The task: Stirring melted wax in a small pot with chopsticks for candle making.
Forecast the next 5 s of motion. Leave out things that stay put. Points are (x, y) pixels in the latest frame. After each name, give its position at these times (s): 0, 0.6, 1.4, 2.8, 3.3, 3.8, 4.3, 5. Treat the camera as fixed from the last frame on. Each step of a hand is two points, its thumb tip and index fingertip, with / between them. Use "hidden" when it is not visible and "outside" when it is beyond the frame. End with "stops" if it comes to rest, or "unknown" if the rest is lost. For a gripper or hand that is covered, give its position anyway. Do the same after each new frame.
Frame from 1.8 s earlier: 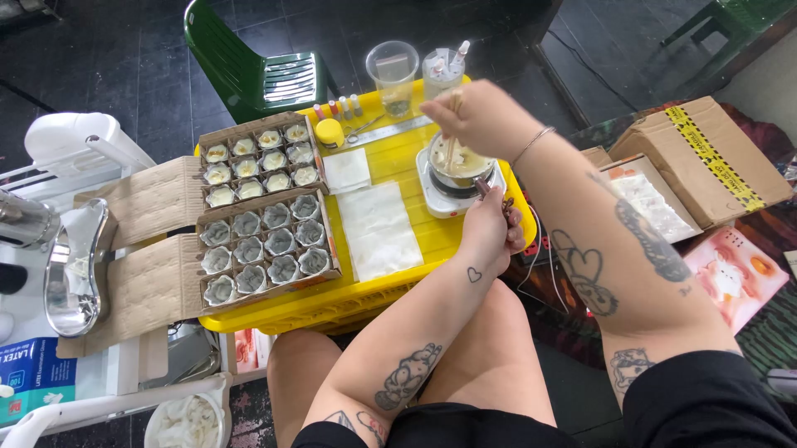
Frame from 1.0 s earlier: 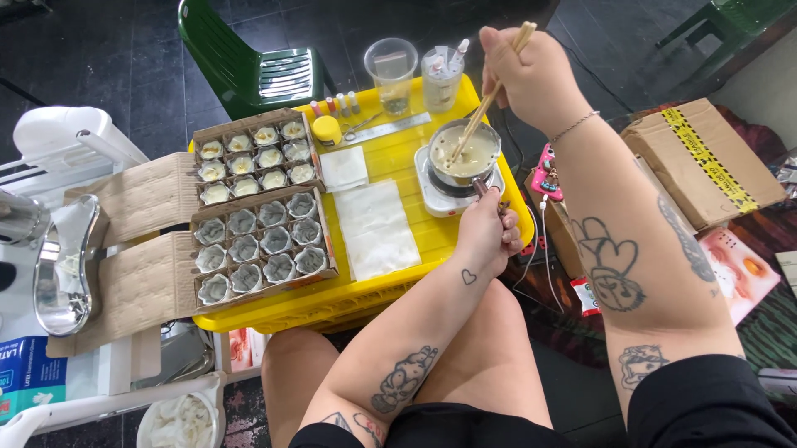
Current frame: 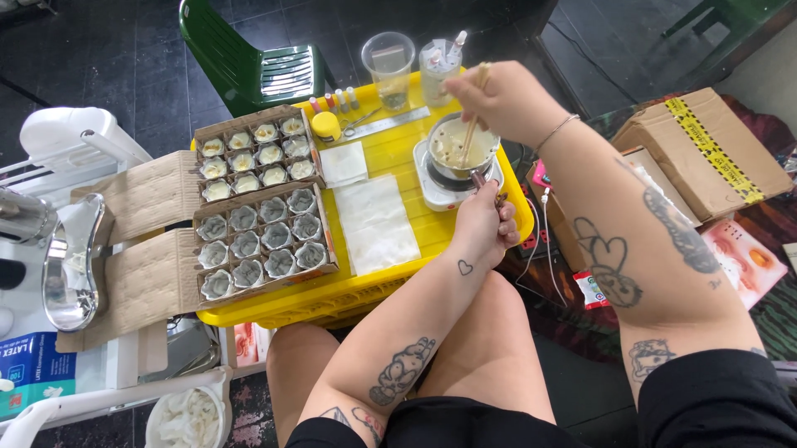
pair of wooden chopsticks: (474, 115) (508, 77) (496, 99) (479, 101) (480, 90) (482, 98) (491, 110) (507, 103)
left hand: (493, 181)/(497, 192) (492, 185)/(496, 195) (496, 184)/(498, 195) (494, 184)/(497, 194) (493, 184)/(494, 195) (492, 182)/(494, 193) (474, 174)/(484, 189) (475, 177)/(484, 191)
right hand: (449, 86)/(452, 105) (492, 25)/(503, 69) (466, 66)/(482, 94) (449, 72)/(469, 94) (455, 59)/(471, 80) (460, 67)/(472, 90) (474, 85)/(483, 111) (489, 65)/(500, 102)

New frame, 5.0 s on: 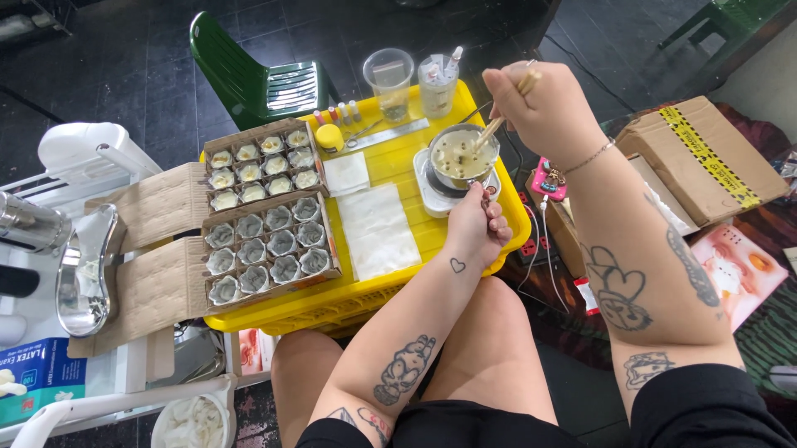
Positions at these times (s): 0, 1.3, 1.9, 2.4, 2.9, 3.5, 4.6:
pair of wooden chopsticks: (504, 112) (493, 126) (464, 111) (450, 123) (483, 131) (532, 143) (587, 146)
right hand: (486, 76)/(498, 111) (473, 87)/(482, 118) (437, 85)/(448, 111) (419, 109)/(438, 124) (472, 103)/(483, 127) (557, 122)/(543, 122) (623, 128)/(617, 113)

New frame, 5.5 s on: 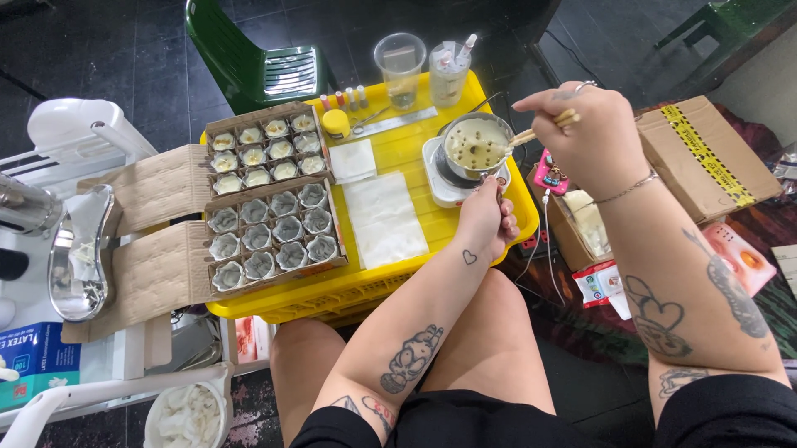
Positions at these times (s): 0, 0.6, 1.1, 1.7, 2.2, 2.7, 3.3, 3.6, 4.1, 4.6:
pair of wooden chopsticks: (538, 131) (520, 128) (548, 141) (572, 120) (578, 131) (597, 152) (533, 145) (558, 150) (591, 154) (547, 146)
right hand: (540, 117)/(521, 107) (525, 110)/(507, 102) (545, 156)/(534, 134) (600, 102)/(595, 94) (613, 106)/(604, 106) (631, 144)/(632, 138) (576, 141)/(575, 133) (593, 147)/(594, 139) (625, 149)/(627, 143) (586, 131)/(582, 126)

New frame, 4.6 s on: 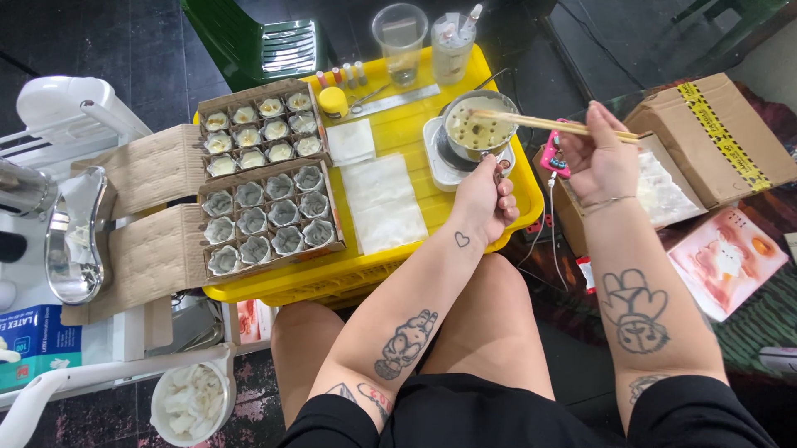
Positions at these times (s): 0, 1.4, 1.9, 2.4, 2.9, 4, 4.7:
pair of wooden chopsticks: (555, 124) (547, 134) (592, 140) (536, 139) (583, 143) (590, 118) (591, 141)
right hand: (597, 108)/(593, 103) (587, 117)/(582, 125) (635, 125)/(634, 125) (582, 132)/(575, 131) (630, 138)/(632, 132) (637, 118)/(647, 106) (631, 143)/(642, 129)

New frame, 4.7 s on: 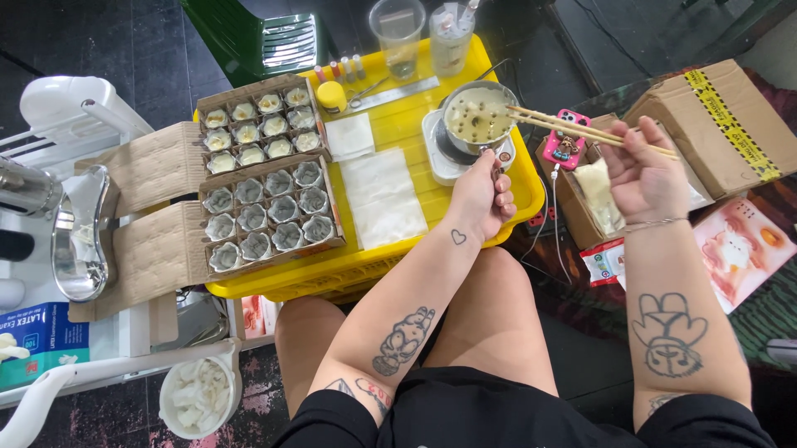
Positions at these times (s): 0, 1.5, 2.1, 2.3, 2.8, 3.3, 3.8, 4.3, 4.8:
pair of wooden chopsticks: (593, 133) (602, 122) (591, 103) (583, 94) (602, 134) (646, 113) (623, 101) (609, 60) (601, 69)
right hand: (634, 135)/(645, 121) (631, 104)/(625, 109) (639, 67)/(629, 76) (623, 64)/(615, 70) (638, 130)/(641, 127) (709, 101)/(703, 104) (667, 85)/(656, 87) (635, 26)/(623, 41) (624, 25)/(618, 46)

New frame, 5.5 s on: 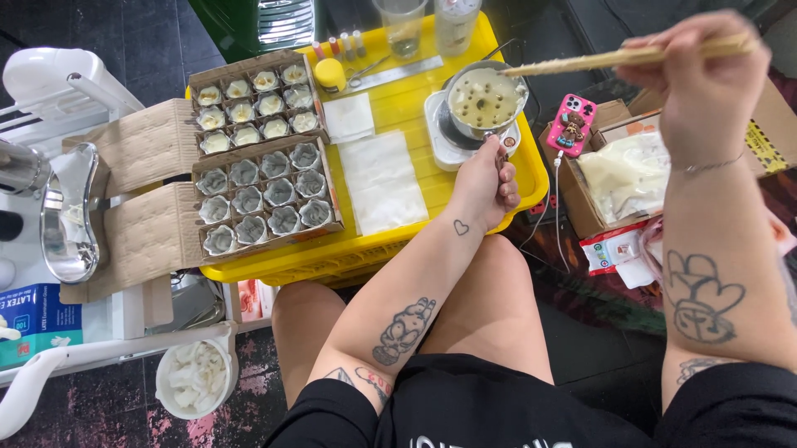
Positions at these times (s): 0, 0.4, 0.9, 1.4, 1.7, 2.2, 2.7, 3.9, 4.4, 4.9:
pair of wooden chopsticks: (629, 59) (593, 85) (566, 88) (558, 64) (541, 78) (548, 62) (543, 46) (543, 43) (525, 58) (530, 60)
right hand: (680, 32)/(656, 51) (597, 85)/(598, 83) (554, 75)/(564, 83) (562, 26)/(563, 48) (534, 76)/(541, 78) (537, 48)/(548, 53) (523, 30)/(539, 34) (528, 21)/(536, 26) (514, 28)/(530, 46) (525, 26)/(535, 47)

